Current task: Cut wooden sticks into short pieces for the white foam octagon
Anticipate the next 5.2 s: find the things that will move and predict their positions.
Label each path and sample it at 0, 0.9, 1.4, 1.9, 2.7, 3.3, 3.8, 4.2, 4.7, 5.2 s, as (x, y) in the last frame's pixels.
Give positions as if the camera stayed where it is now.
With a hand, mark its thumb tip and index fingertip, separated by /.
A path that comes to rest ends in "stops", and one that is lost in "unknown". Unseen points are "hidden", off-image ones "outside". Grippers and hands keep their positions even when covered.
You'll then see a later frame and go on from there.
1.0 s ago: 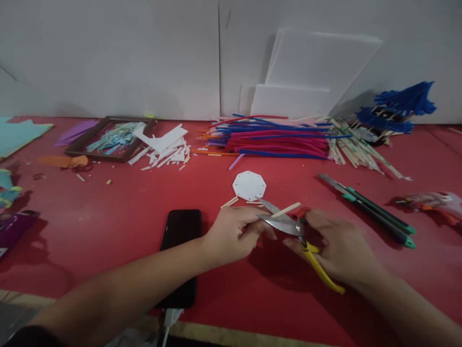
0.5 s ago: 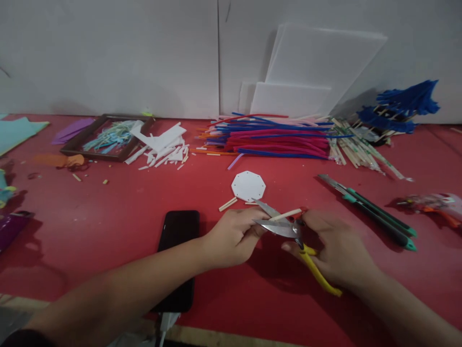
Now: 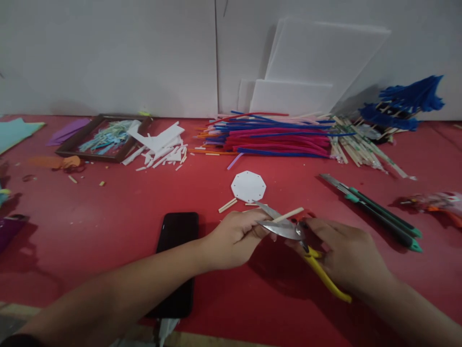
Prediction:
thin wooden stick: (284, 217) (277, 215) (280, 215) (280, 216) (281, 214) (283, 221) (285, 223) (283, 220) (282, 225) (284, 229)
left hand: (277, 223)/(276, 242) (259, 224)/(271, 225) (257, 224)/(271, 226) (265, 227)/(273, 230) (282, 228)/(276, 231) (276, 234)/(278, 234) (283, 240)/(278, 236) (281, 234)/(278, 236) (272, 236)/(277, 235) (277, 233)/(281, 238)
right hand: (294, 236)/(297, 227) (285, 233)/(298, 225) (285, 234)/(294, 223) (287, 233)/(301, 230) (291, 231)/(303, 229) (288, 238)/(306, 233) (290, 234)/(312, 235) (307, 236)/(306, 232) (292, 235)/(313, 235) (294, 238)/(319, 238)

